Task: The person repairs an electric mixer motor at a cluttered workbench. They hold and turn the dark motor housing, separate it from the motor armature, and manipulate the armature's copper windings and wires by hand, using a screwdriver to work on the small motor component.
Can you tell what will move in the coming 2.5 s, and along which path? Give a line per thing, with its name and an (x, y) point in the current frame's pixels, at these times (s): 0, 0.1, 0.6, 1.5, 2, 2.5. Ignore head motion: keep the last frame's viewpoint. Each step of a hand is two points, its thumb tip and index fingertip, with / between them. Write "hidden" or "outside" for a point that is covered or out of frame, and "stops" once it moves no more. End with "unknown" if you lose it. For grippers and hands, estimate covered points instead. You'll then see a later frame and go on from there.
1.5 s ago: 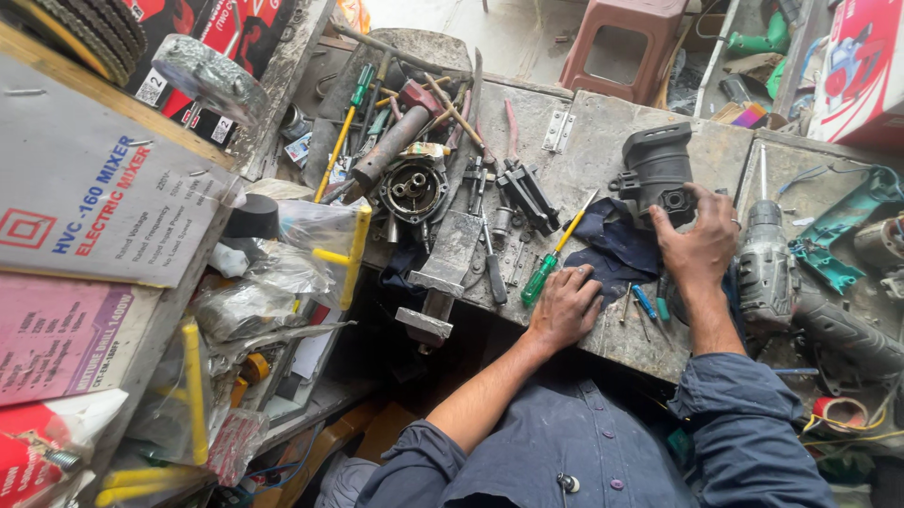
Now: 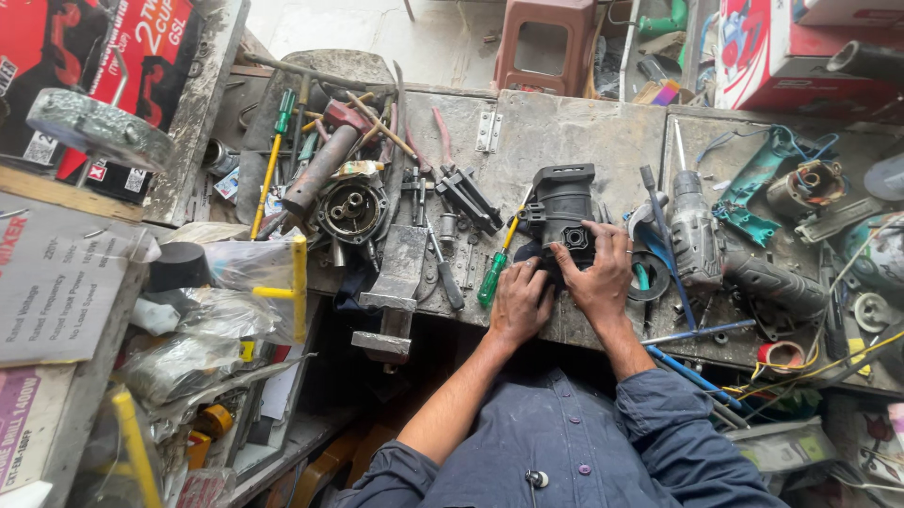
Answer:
right hand: (554, 246)/(586, 223) (553, 248)/(586, 223) (559, 254)/(575, 235) (590, 249)/(594, 231) (636, 290)/(638, 281) (622, 412)/(626, 403)

